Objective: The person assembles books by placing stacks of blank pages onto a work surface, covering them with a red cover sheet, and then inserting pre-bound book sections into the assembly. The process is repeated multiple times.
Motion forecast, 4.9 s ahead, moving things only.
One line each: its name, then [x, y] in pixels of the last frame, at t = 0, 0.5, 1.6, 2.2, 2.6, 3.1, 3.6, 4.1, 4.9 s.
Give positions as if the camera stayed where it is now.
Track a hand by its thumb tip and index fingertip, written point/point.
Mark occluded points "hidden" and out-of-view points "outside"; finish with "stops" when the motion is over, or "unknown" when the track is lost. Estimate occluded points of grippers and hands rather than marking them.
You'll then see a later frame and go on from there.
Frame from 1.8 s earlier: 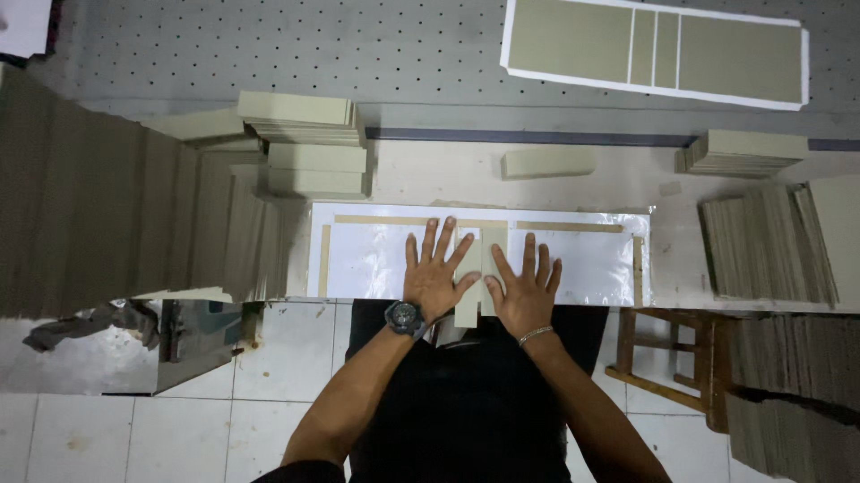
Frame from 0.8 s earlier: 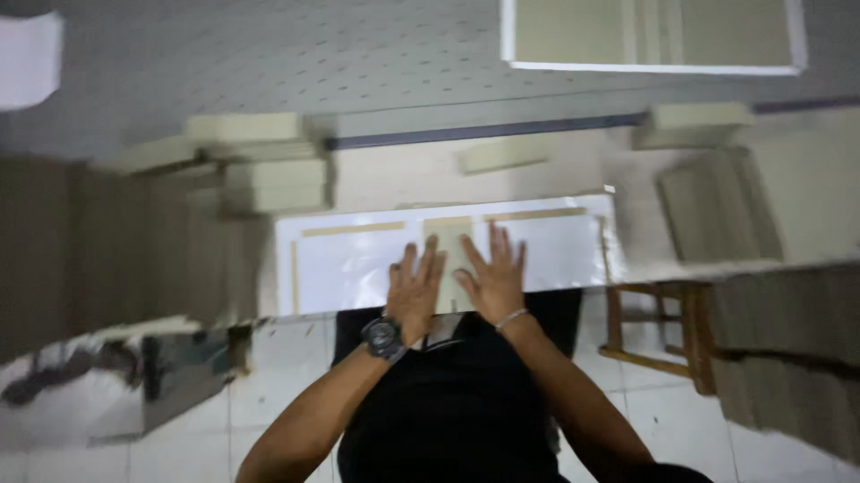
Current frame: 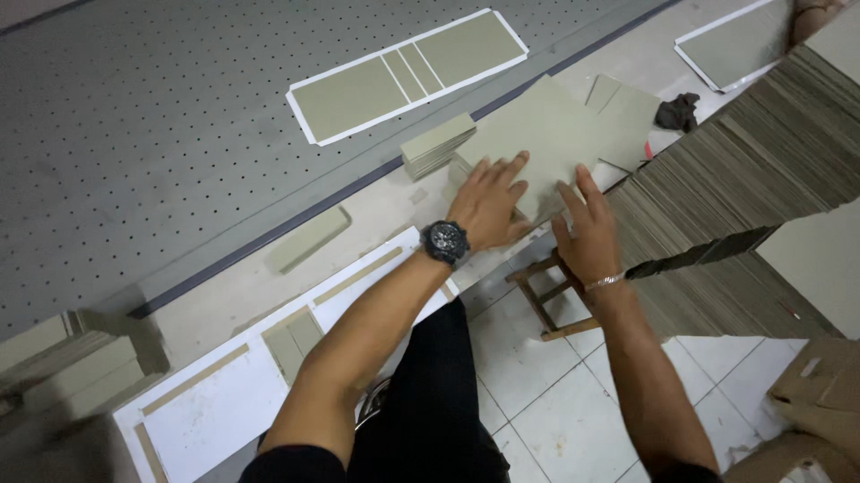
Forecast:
large grey cardboard panel: [535, 145] [526, 152] [517, 136] [388, 310] [293, 334] [237, 432] [242, 419] [241, 418] [220, 423]
large grey cardboard panel: hidden hidden hidden [371, 328] [437, 275] [393, 316] [379, 315] [361, 325] [369, 321]
left hand: [531, 228]/[524, 183] [469, 144]/[454, 155] [431, 132]/[431, 133] [315, 327]/[326, 321] [236, 391]/[226, 392] [236, 482]/[218, 481] [244, 465]/[232, 471] [241, 460]/[237, 479] outside
right hand: [556, 210]/[557, 181] [534, 206]/[515, 182] [573, 193]/[612, 145] [402, 303]/[411, 304] [487, 311]/[474, 274] [413, 333]/[415, 344] [399, 333]/[417, 349] [270, 407]/[264, 368] [336, 328]/[335, 295]

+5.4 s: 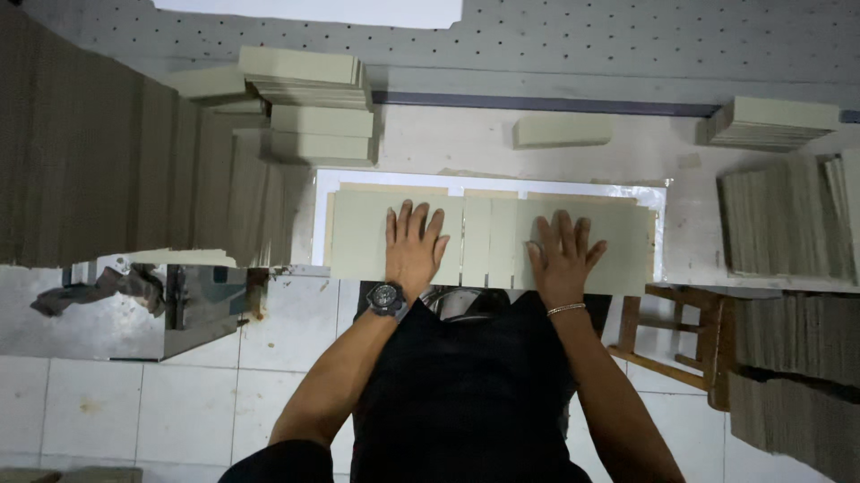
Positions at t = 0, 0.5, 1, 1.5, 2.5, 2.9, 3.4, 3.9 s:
red cover sheet with white back: [309, 11] [309, 11] outside outside [619, 160] [670, 246] [452, 276] [434, 248]
left hand: [448, 236]/[442, 210] [449, 234]/[456, 214] [448, 234]/[446, 218] [467, 125]/[461, 113] [476, 124]/[504, 96] [435, 116]/[431, 76] [341, 209]/[324, 210] [343, 208]/[327, 204]
right hand: [534, 241]/[541, 218] [523, 219]/[513, 198] [513, 29]/[493, 1] [524, 16]/outside outside outside [704, 242]/[709, 227] [673, 250]/[682, 237]

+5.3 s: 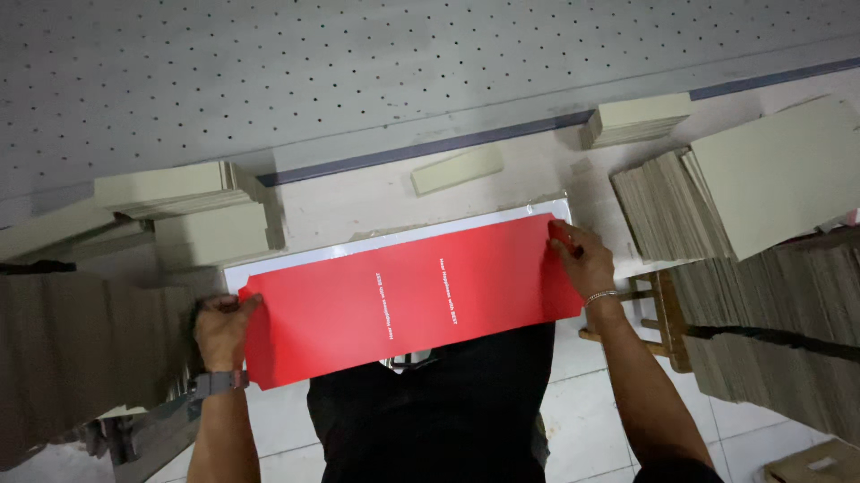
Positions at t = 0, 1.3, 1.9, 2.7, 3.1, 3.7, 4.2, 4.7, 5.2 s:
red cover sheet with white back: [414, 298] [379, 332] [382, 331] [376, 326] [391, 318] [362, 242] [366, 8] [524, 92] [524, 92]
large grey cardboard panel: hidden hidden hidden hidden hidden [139, 372] outside [376, 162] [376, 162]
large grey cardboard panel: hidden hidden hidden hidden hidden [519, 227] [481, 25] [617, 71] [617, 71]
narrow grey cardboard spine strip: hidden hidden hidden hidden hidden [340, 277] [346, 3] [506, 105] [506, 105]
narrow grey cardboard spine strip: hidden hidden hidden hidden hidden [387, 263] [380, 8] [535, 99] [535, 99]
narrow grey cardboard spine strip: hidden hidden hidden hidden hidden hidden [457, 164] [463, 158] [504, 249]
narrow grey cardboard spine strip: hidden hidden hidden hidden hidden hidden hidden [442, 178] [460, 165]
left hand: [259, 297]/[238, 302] [317, 290]/[287, 265] [322, 290]/[293, 264] [324, 290]/[289, 262] [346, 383]/[313, 332] [201, 262]/[198, 247] [212, 32]/outside [405, 161]/[397, 146] [445, 187]/[431, 161]
right hand: [549, 241]/[557, 223] [326, 311]/[335, 269] [465, 268]/[487, 237] [377, 287]/[398, 243] [517, 324]/[532, 276] [613, 187]/[609, 164] [567, 52]/[576, 20] [480, 171]/[482, 143] [507, 253]/[512, 248]

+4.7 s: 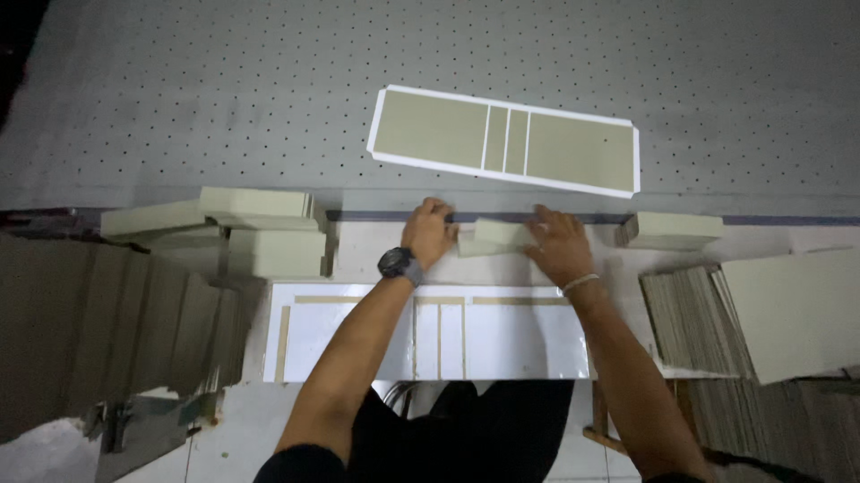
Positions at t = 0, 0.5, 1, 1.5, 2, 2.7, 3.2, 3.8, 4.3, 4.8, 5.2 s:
narrow grey cardboard spine strip: [508, 232] [532, 323] [525, 340] [501, 355] [455, 362] [456, 346] [456, 346] [459, 347] [458, 349] [465, 342] [465, 342]
narrow grey cardboard spine strip: [486, 246] [506, 238] [493, 235] [464, 256] [429, 362] [429, 347] [431, 346] [436, 347] [436, 349] [442, 345] [442, 345]
left hand: [456, 224]/[452, 210] [489, 254]/[481, 229] [484, 250]/[473, 223] [460, 275]/[442, 259] [450, 382]/[412, 375] [442, 342]/[437, 306] [444, 330]/[443, 299] [445, 326]/[445, 297] [444, 322]/[442, 292] [616, 324]/[627, 291] [735, 267]/[720, 233]
right hand: [522, 246]/[528, 222] [534, 327]/[539, 324] [529, 348]/[534, 344] [502, 365]/[512, 358] [457, 371]/[471, 365] [451, 348]/[455, 319] [451, 347]/[454, 318] [450, 348]/[458, 318] [452, 351]/[463, 318] [718, 401]/[778, 401] [781, 394]/[820, 377]

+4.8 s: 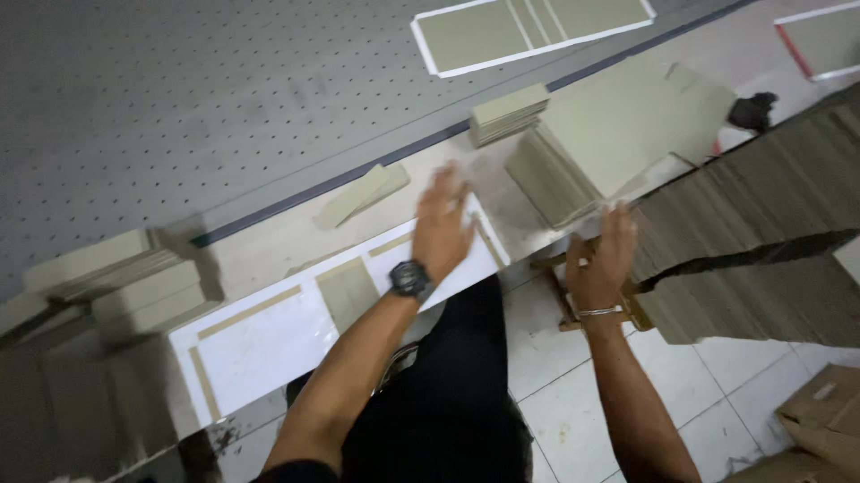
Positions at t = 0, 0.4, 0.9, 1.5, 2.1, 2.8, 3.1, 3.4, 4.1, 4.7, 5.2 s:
large grey cardboard panel: [618, 127] [618, 127] [601, 129] [608, 135] [722, 172] [734, 268] [667, 296] [483, 283] [435, 273] [438, 267] [417, 274]
large grey cardboard panel: hidden hidden hidden hidden [632, 119] [623, 120] [529, 16] [291, 177] [264, 367] [267, 362] [284, 354]
left hand: [477, 213]/[469, 179] [551, 120]/[528, 98] [527, 114]/[512, 128] [557, 120]/[537, 125] [615, 191]/[587, 140] [597, 121]/[609, 89] [462, 89]/[477, 53] [348, 260]/[325, 239] [311, 373]/[301, 375] [301, 371]/[314, 368] [319, 365]/[334, 379]
right hand: [577, 233]/[608, 206] [617, 202]/[629, 171] [608, 194]/[612, 185] [614, 202]/[655, 148] [716, 211]/[758, 186] [722, 310]/[717, 328] [636, 343]/[644, 352] [517, 301]/[512, 314] [465, 285]/[476, 298] [487, 287]/[483, 317] [312, 342]/[308, 306]

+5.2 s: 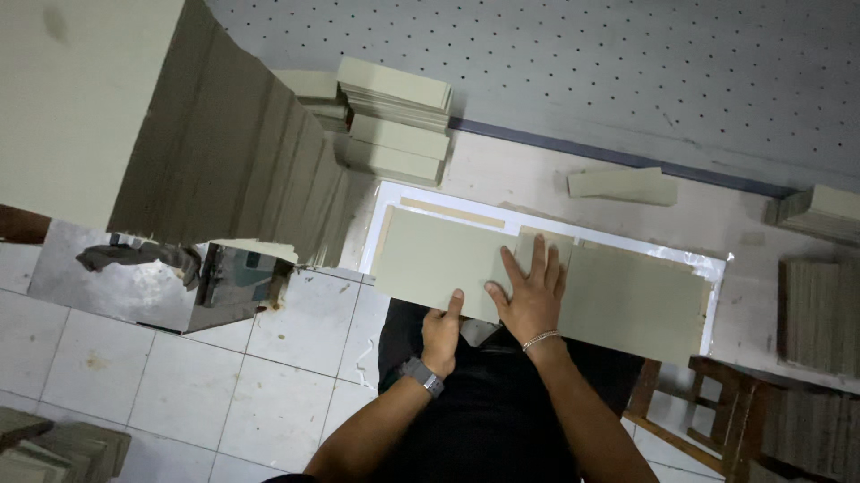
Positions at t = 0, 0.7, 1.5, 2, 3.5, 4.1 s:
left hand: [461, 295]/[456, 312] [458, 294]/[460, 321] [499, 273]/[497, 242] [535, 293]/[538, 246] [473, 214]/[456, 221] [307, 417]/[300, 436]
right hand: [488, 282]/[505, 249] [535, 267]/[563, 238] [601, 293]/[608, 274] [550, 281]/[564, 252] [551, 282]/[572, 265] [563, 276]/[573, 262]

